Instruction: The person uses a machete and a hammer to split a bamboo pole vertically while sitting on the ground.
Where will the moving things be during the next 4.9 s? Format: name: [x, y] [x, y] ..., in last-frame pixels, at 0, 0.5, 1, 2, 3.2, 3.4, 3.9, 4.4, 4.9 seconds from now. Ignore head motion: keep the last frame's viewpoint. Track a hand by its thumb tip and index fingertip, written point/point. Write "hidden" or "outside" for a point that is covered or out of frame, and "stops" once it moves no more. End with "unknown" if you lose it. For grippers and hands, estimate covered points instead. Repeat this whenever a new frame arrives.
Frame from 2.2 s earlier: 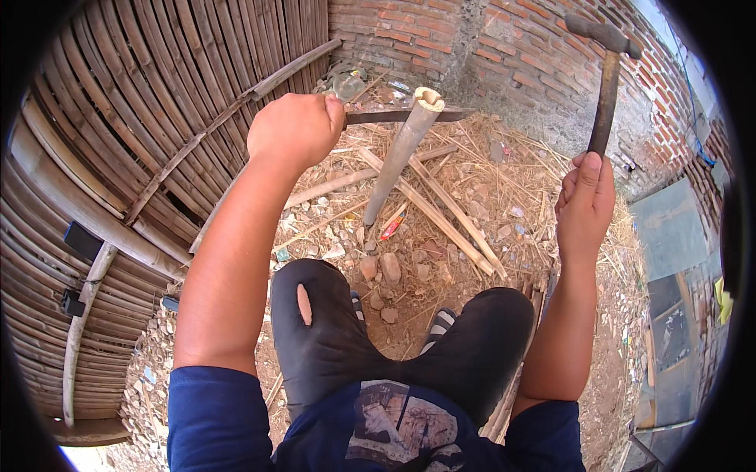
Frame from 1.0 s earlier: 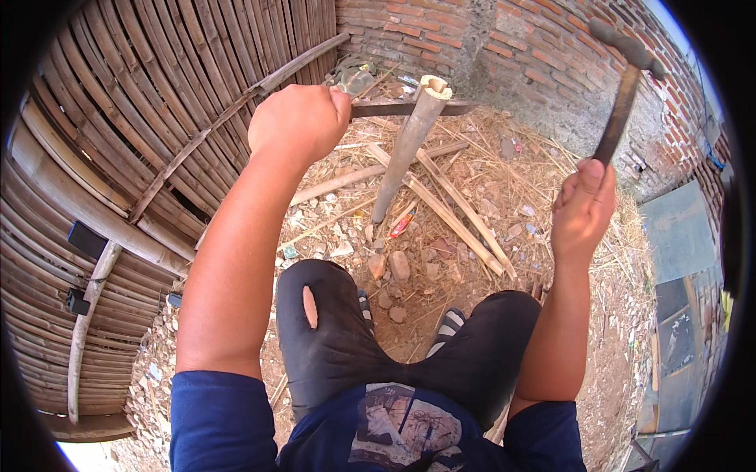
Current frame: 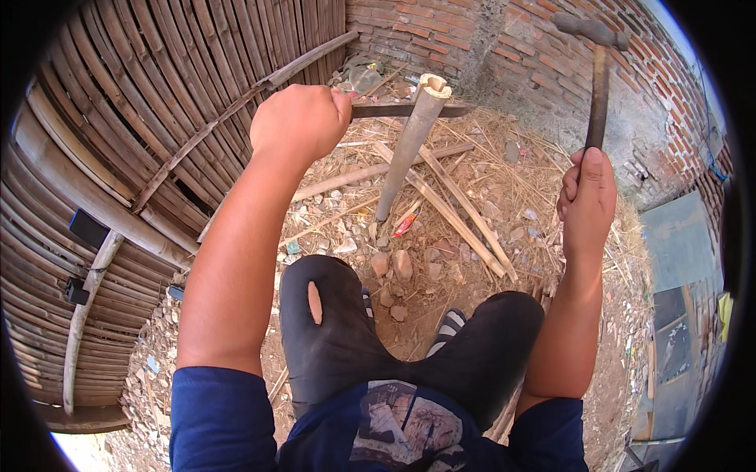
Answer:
machete with wooden handle: [390, 111] [395, 115] [396, 113] [406, 115] [410, 116] [400, 120] [385, 113] [383, 118] [386, 121]
hammer with wooden handle: [600, 83] [527, 124] [498, 138] [541, 133] [496, 150] [529, 129] [474, 150] [476, 143] [480, 147]
partly split bamboo pole: [408, 147] [409, 151] [415, 147] [421, 150] [425, 149] [417, 150] [409, 144] stops
left hand: [335, 91]/[318, 116] [341, 94]/[324, 118] [342, 93]/[325, 118] [359, 95]/[334, 118] [357, 97]/[340, 121] [350, 99]/[331, 123] [339, 93]/[320, 117] [332, 98]/[312, 121] [332, 98]/[313, 123]
right hand: [584, 152]/[563, 162] [535, 173]/[524, 192] [505, 184]/[505, 197] [530, 181]/[523, 192] [511, 188]/[507, 204] [546, 176]/[523, 195] [498, 181]/[494, 201] [488, 174]/[487, 188] [500, 179]/[497, 190]

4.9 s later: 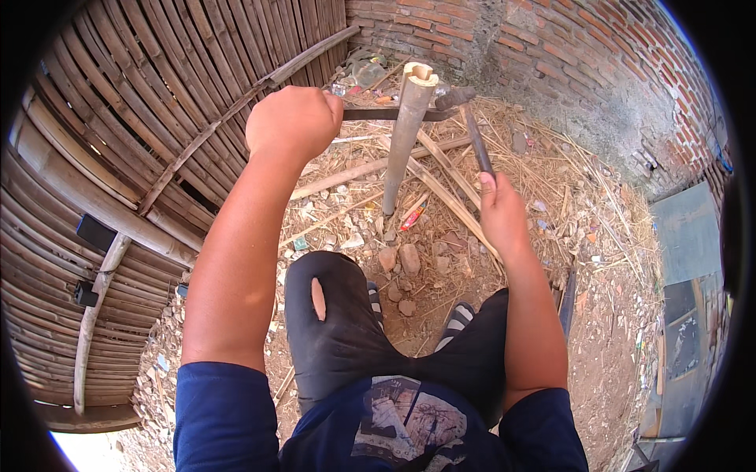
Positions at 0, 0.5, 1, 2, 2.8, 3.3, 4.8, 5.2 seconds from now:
machete with wooden handle: [378, 114] [380, 109] [379, 107] [463, 113] [446, 122] [456, 137] [436, 140] [433, 134]
hammer with wooden handle: [477, 137] [557, 115] [590, 109] [573, 164] [572, 133] [568, 132] [477, 172] [522, 152]
partly split bamboo pole: [404, 139] [403, 137] [402, 136] [463, 153] [454, 149] [464, 162] [453, 159] [446, 153]
left hand: [322, 95]/[305, 120] [328, 90]/[310, 116] [333, 87]/[314, 111] [421, 127]/[399, 99] [384, 136]/[383, 127] [388, 135]/[386, 124] [390, 162]/[384, 152] [394, 161]/[375, 149]
right hand: [499, 169]/[497, 180] [525, 162]/[512, 173] [555, 154]/[530, 161] [566, 208]/[546, 213] [531, 192]/[529, 201] [557, 195]/[542, 185] [487, 210]/[493, 215] [505, 204]/[504, 206]

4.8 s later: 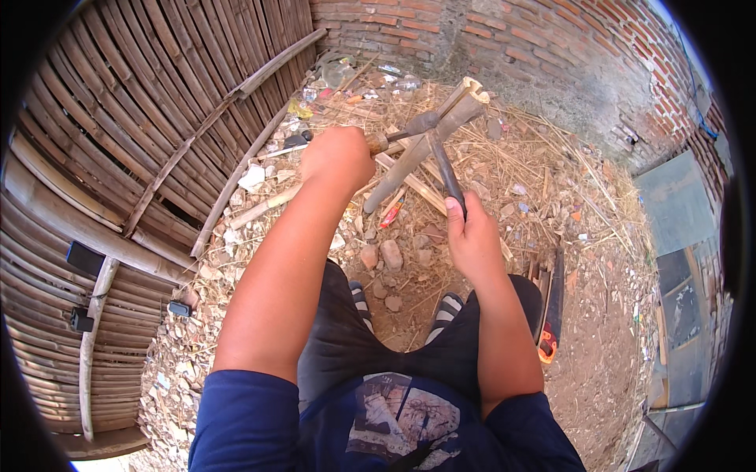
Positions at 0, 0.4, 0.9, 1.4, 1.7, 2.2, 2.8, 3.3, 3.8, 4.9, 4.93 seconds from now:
machete with wooden handle: [399, 135] [397, 129] [389, 132] [400, 143] [394, 129] [384, 131] [394, 129] [392, 128] [381, 122] [375, 124] [374, 124]
hammer with wooden handle: [443, 162] [485, 136] [436, 155] [426, 160] [503, 121] [541, 129] [529, 127] [528, 126] [538, 119] [546, 88] [541, 91]
partly split bamboo pole: [418, 151] [411, 146] [407, 152] [414, 161] [409, 141] [405, 139] [415, 137] [413, 137] [404, 126] stops
left hand: [356, 160]/[350, 151] [360, 159]/[341, 149] [370, 164]/[355, 151] [366, 162]/[366, 154] [362, 161]/[355, 152] [355, 161]/[344, 152] [361, 158]/[349, 148] [359, 156]/[348, 148] [348, 150]/[332, 141] stops
right hand: [456, 199]/[463, 203] [470, 191]/[472, 193] [448, 189]/[456, 199] [433, 192]/[445, 204] [477, 177]/[478, 184] [536, 177]/[522, 185] [528, 132]/[520, 151] [525, 140]/[516, 152] [534, 129]/[527, 128] [533, 137]/[528, 136] [532, 138]/[528, 137]

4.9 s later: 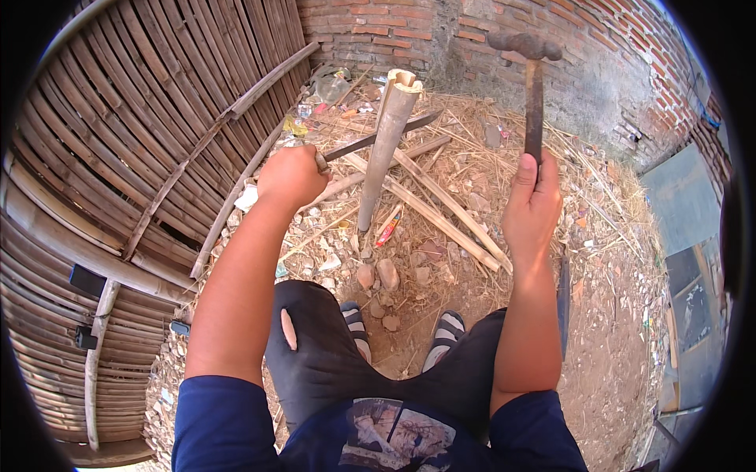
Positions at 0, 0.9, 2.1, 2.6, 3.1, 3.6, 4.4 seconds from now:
machete with wooden handle: [358, 145] [361, 145] [354, 148] [353, 146] [352, 150] [345, 151] [339, 152]
hammer with wooden handle: [534, 99] [530, 96] [451, 145] [449, 146] [443, 149] [438, 147] [522, 114]
partly split bamboo pole: [384, 146] [385, 149] [380, 153] [380, 152] [378, 155] [373, 151] [367, 153]
left hand: [327, 179]/[311, 168] [328, 179]/[316, 167] [318, 181]/[308, 168] [315, 176]/[306, 163] [311, 179]/[305, 166] [307, 179]/[299, 165] [300, 181]/[294, 169]
right hand: [525, 154]/[521, 151] [520, 153]/[514, 151] [457, 178]/[465, 189] [457, 177]/[463, 184] [452, 177]/[458, 188] [448, 180]/[453, 188] [497, 157]/[487, 164]

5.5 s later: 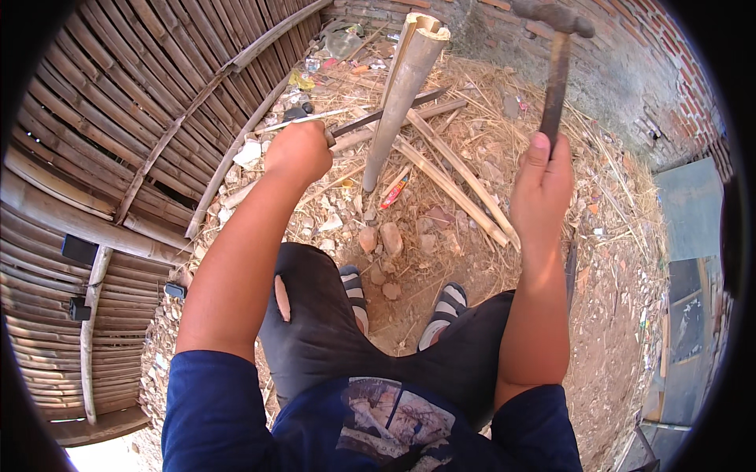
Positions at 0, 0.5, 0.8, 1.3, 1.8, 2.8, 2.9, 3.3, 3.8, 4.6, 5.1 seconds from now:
machete with wooden handle: [364, 120] [361, 122] [360, 124] [356, 119] [355, 120] [355, 121] [352, 121] [357, 118] [354, 116] [354, 114] [349, 111]
hammer with wooden handle: [556, 78] [526, 82] [464, 125] [453, 120] [454, 124] [441, 127] [442, 127] [522, 119] [534, 102] [445, 118] [427, 142]
partly split bamboo pole: [397, 106] [396, 105] [393, 106] [389, 102] [387, 100] [387, 103] [385, 99] [387, 101] [383, 102] [385, 98] [376, 101]
left hand: [327, 155]/[317, 145] [320, 154]/[315, 145] [318, 157]/[315, 147] [314, 153]/[311, 144] [307, 145]/[307, 140] [309, 146]/[307, 140] [306, 144]/[305, 138] [309, 140]/[307, 134] [307, 135]/[306, 131] [307, 129]/[306, 126] [302, 127]/[303, 124]
right hand: [531, 134]/[524, 140] [528, 136]/[521, 149] [477, 156]/[481, 169] [462, 150]/[471, 160] [463, 153]/[467, 163] [458, 158]/[461, 171] [454, 154]/[459, 167] [491, 150]/[484, 155] [505, 140]/[488, 149] [455, 150]/[455, 166] [441, 164]/[447, 179]

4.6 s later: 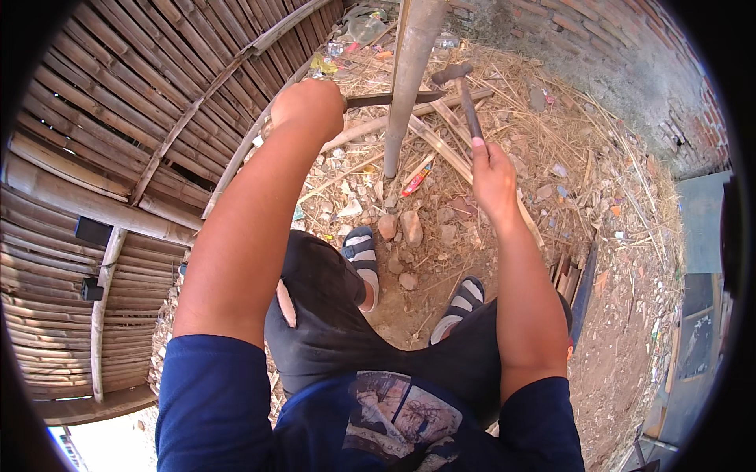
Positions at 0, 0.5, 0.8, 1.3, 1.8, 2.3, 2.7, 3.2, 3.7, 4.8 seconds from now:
hammer with wooden handle: [469, 106] [450, 130] [538, 77] [501, 97] [502, 67] [468, 72] [448, 70] [442, 68] [445, 70] [504, 62]
partly split bamboo pole: [406, 83] [398, 86] [391, 90] [404, 84] [411, 84] [389, 86] [389, 88] [400, 91] [402, 89] [407, 74]
left hand: [325, 113]/[324, 110] [320, 111]/[321, 108] [314, 112]/[311, 111] [339, 120]/[323, 101] [348, 124]/[323, 108] [328, 122]/[310, 111] [329, 128]/[311, 120] [340, 133]/[322, 126] [343, 136]/[326, 132] [322, 95]/[314, 96]
right hand: [478, 139]/[478, 156] [464, 153]/[469, 170] [521, 115]/[508, 133] [505, 136]/[497, 154] [493, 134]/[484, 138] [461, 133]/[465, 137] [456, 130]/[460, 135] [446, 127]/[450, 135] [439, 134]/[447, 137] [511, 107]/[500, 121]

